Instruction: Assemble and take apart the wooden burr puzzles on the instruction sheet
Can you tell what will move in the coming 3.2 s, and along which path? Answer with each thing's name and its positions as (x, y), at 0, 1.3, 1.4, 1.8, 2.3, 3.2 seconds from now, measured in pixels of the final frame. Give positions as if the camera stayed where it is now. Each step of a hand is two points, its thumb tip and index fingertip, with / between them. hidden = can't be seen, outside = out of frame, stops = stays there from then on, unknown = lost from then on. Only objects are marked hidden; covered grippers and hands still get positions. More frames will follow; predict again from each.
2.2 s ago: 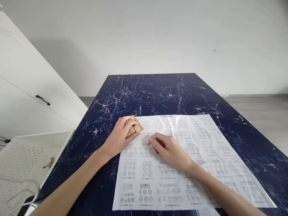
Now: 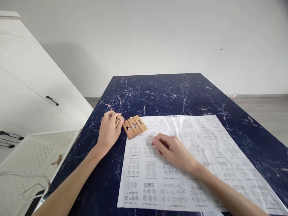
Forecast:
flat notched wooden puzzle plank: (129, 130) hidden hidden (138, 142) (136, 138) (136, 132)
flat wooden plank with C-shaped notch: (135, 127) (140, 136) (144, 139) stops
flat wooden plank with closed slot: (140, 124) (145, 123) (149, 122) (148, 122) (150, 125) (158, 130)
left hand: (122, 119)/(121, 114) (148, 145)/(144, 123) (152, 150)/(149, 125) (154, 155)/(146, 121) (144, 152)/(143, 125) (133, 120)/(142, 129)
right hand: (154, 141)/(157, 151) (154, 141)/(155, 149) (155, 141)/(155, 146) (155, 143)/(147, 128) (159, 139)/(151, 126) (160, 136)/(160, 134)

